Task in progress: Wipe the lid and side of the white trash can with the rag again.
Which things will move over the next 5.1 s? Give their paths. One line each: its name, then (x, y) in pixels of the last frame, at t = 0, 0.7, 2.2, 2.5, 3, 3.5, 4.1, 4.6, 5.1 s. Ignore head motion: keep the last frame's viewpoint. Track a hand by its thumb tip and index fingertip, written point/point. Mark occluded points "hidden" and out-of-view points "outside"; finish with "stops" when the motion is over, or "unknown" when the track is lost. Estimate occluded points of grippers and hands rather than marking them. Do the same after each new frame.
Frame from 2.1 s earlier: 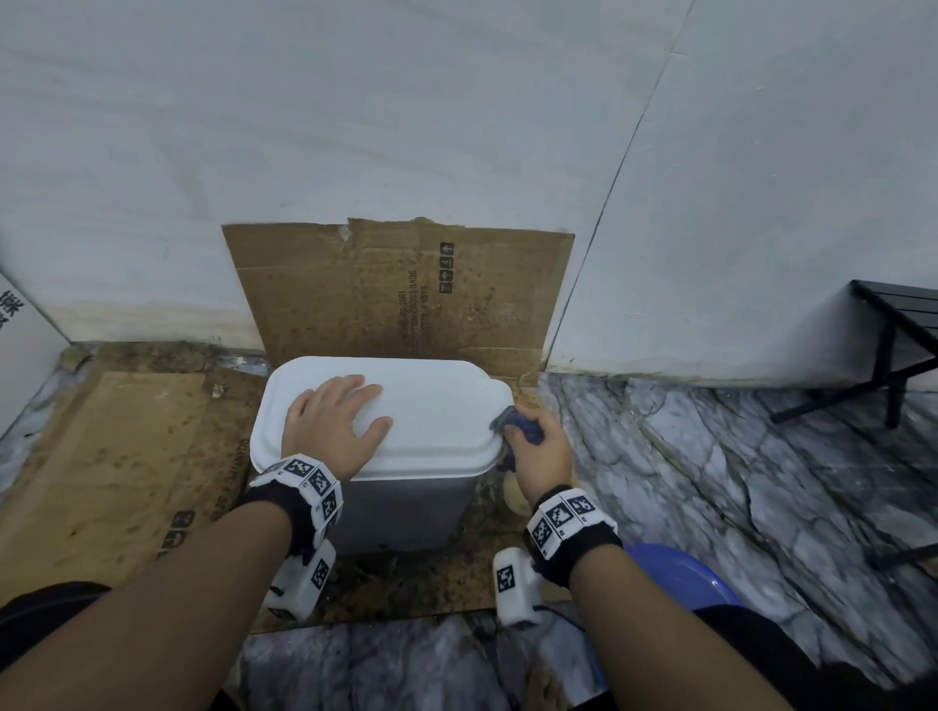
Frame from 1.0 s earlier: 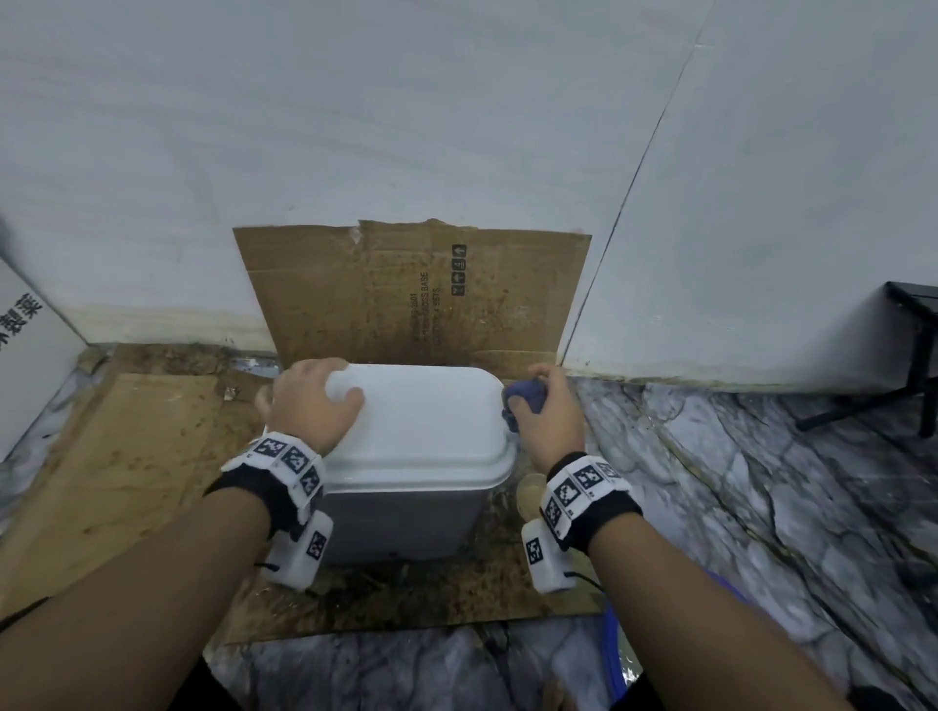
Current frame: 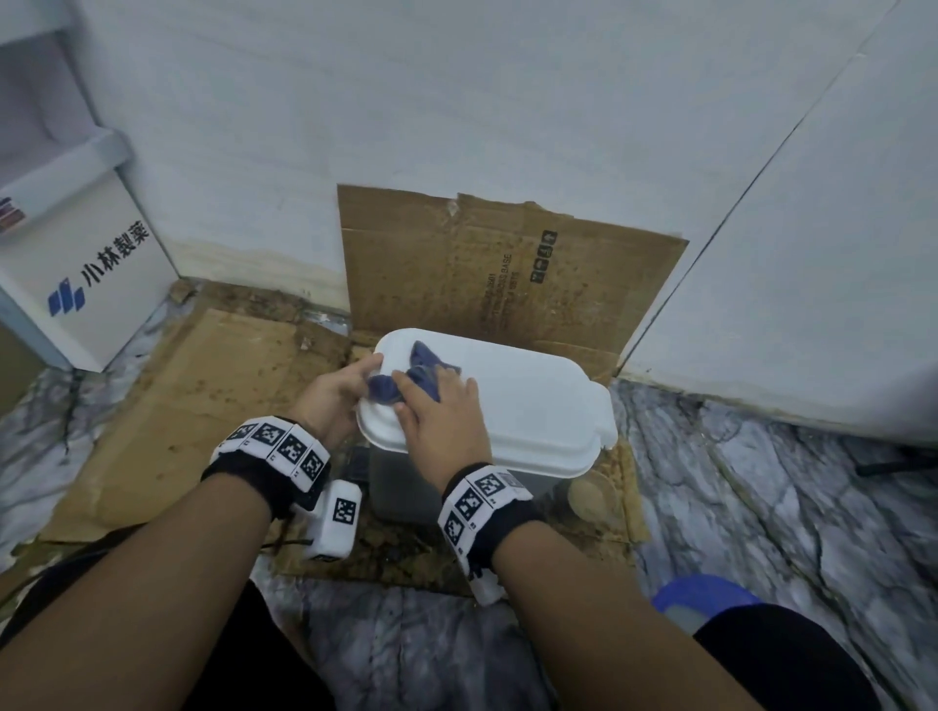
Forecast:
white lidded trash can: (487, 425) (481, 435) (484, 436) (486, 431) (434, 410) (378, 409) (352, 401) (342, 389) (337, 392)
blue-purple rag: (413, 375) (574, 463) (599, 459) (595, 459) (522, 420) (459, 419) (373, 350) (390, 385) (474, 426)
left hand: (369, 391)/(397, 359) (390, 362)/(423, 368) (466, 400)/(458, 353) (549, 444)/(555, 404) (517, 380)/(521, 340) (395, 350)/(389, 312) (349, 342)/(347, 293) (288, 330)/(278, 278) (283, 333)/(276, 281)
right hand: (401, 403)/(397, 378) (571, 479)/(570, 456) (608, 456)/(614, 430) (600, 458)/(611, 429) (523, 417)/(527, 374) (471, 408)/(470, 383) (360, 353)/(374, 314) (386, 391)/(394, 361) (470, 428)/(476, 419)

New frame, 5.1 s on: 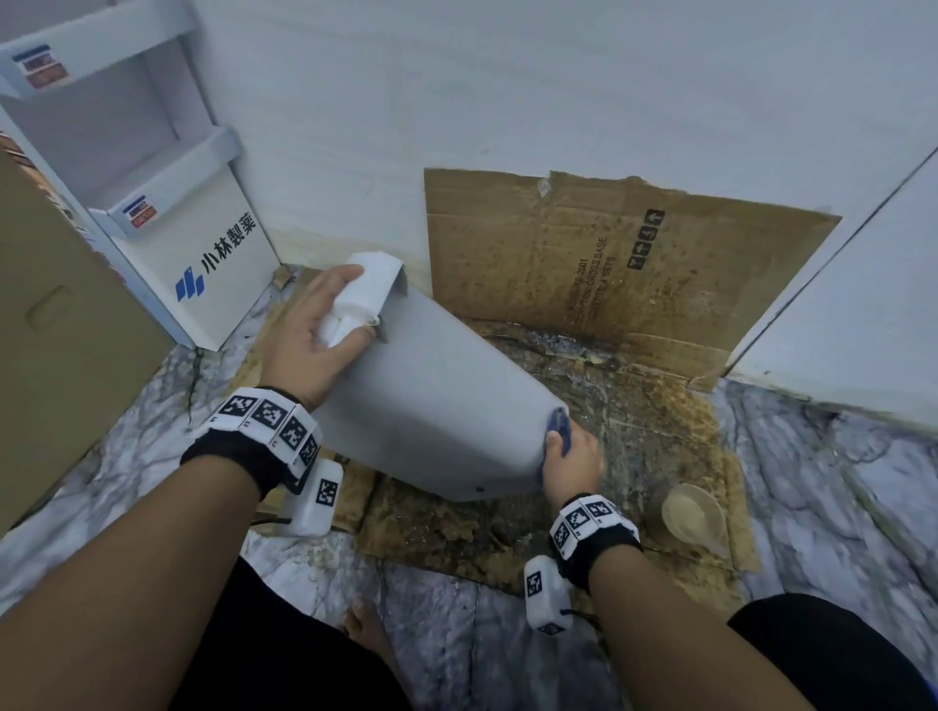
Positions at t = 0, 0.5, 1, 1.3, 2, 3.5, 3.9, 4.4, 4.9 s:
white lidded trash can: (419, 390) (417, 388) (398, 382) (413, 385) (420, 385) (423, 382) (404, 382) (431, 378) (462, 396)
blue-purple rag: (560, 428) (526, 366) (442, 322) (522, 380) (532, 368) (476, 337) (439, 311) (552, 408) (596, 451)
left hand: (368, 327)/(362, 273) (375, 332)/(371, 274) (360, 333)/(351, 275) (352, 330)/(344, 273) (365, 334)/(360, 279) (387, 328)/(383, 271) (383, 326)/(380, 269) (361, 315)/(353, 262) (431, 338)/(426, 280)
right hand: (555, 431)/(562, 420) (530, 349)/(525, 340) (445, 318)/(440, 305) (519, 365)/(516, 361) (540, 354)/(528, 350) (484, 323)/(478, 293) (449, 302)/(443, 288) (558, 383)/(550, 386) (611, 421)/(595, 416)

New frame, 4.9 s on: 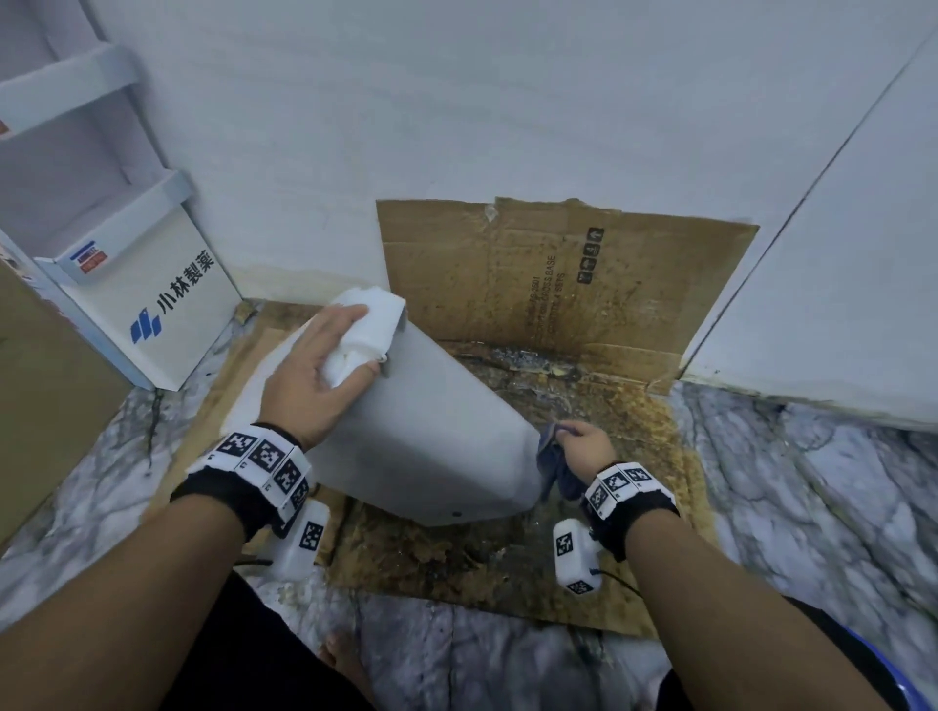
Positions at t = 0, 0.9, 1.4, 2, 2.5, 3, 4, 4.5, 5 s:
white lidded trash can: (410, 418) (506, 442) (534, 442) (527, 442) (517, 445) (525, 447) (513, 455) (520, 451) (509, 450)
blue-purple rag: (554, 460) (657, 430) (674, 431) (678, 428) (622, 387) (475, 374) (577, 432) (412, 398) (643, 398)
left hand: (376, 364)/(369, 309) (645, 460)/(630, 391) (541, 405)/(509, 353) (515, 411)/(479, 352) (468, 408)/(445, 353) (423, 457)/(421, 382) (421, 463)/(421, 390) (417, 466)/(423, 399) (424, 461)/(418, 389)
right hand: (565, 430)/(551, 426) (661, 410)/(652, 388) (663, 397)/(625, 383) (667, 393)/(639, 389) (611, 405)/(619, 387) (461, 398)/(465, 375) (568, 461)/(577, 427) (418, 432)/(405, 389) (633, 389)/(642, 368)

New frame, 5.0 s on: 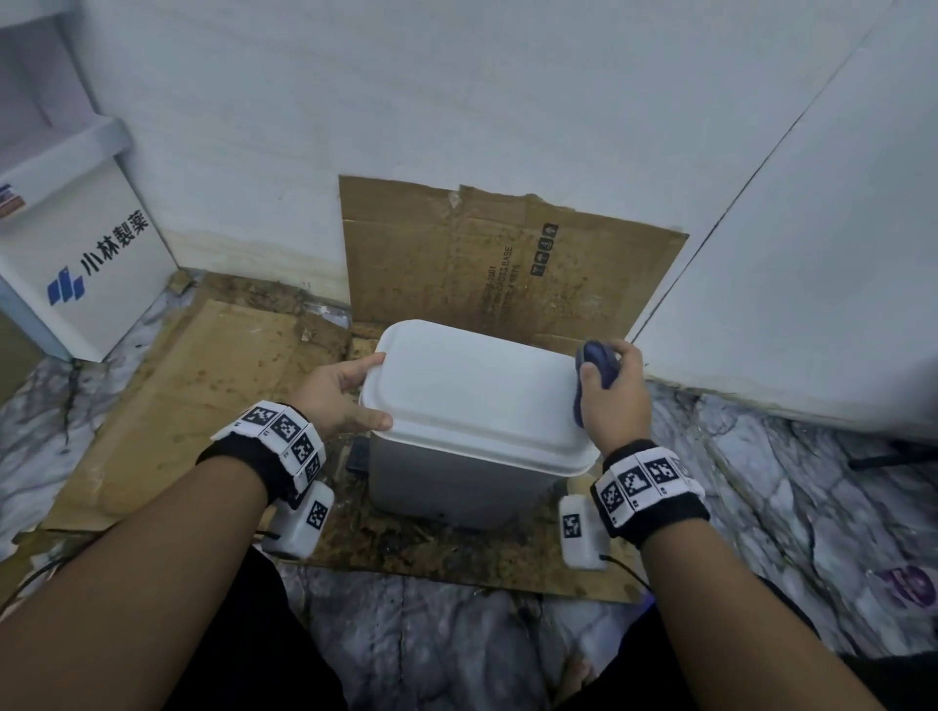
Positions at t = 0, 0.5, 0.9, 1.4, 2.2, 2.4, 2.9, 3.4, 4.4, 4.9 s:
blue-purple rag: (594, 372) (554, 346) (436, 316) (389, 340) (505, 420) (545, 426) (594, 462) (502, 454) (395, 478) (541, 433)
left hand: (391, 427)/(385, 360) (392, 422)/(386, 355) (394, 420)/(382, 351) (390, 416)/(390, 360) (394, 421)/(385, 356) (395, 420)/(386, 359) (394, 422)/(390, 364) (389, 416)/(388, 365) (386, 409)/(384, 364) (391, 381)/(390, 366)
right hand: (586, 364)/(593, 346) (538, 379)/(533, 337) (438, 348)/(419, 305) (406, 376)/(366, 357) (528, 452)/(499, 442) (562, 465)/(534, 446) (574, 470)/(606, 448) (473, 454)/(514, 438) (395, 483)/(397, 442) (552, 441)/(543, 397)

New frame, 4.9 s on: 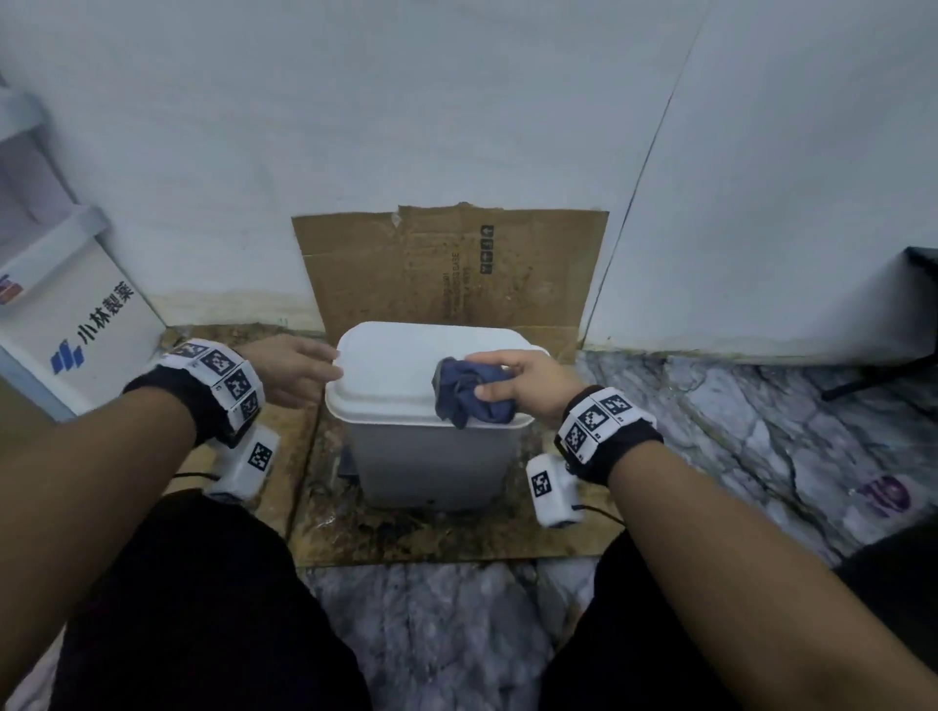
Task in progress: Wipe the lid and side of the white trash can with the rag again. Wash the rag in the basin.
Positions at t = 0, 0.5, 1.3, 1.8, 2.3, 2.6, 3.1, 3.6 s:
white lidded trash can: (432, 410) (432, 410) (432, 410) (432, 410) (432, 410) (437, 403) (439, 398) (441, 355)
blue-purple rag: (472, 391) hidden hidden (705, 586) hidden hidden hidden hidden

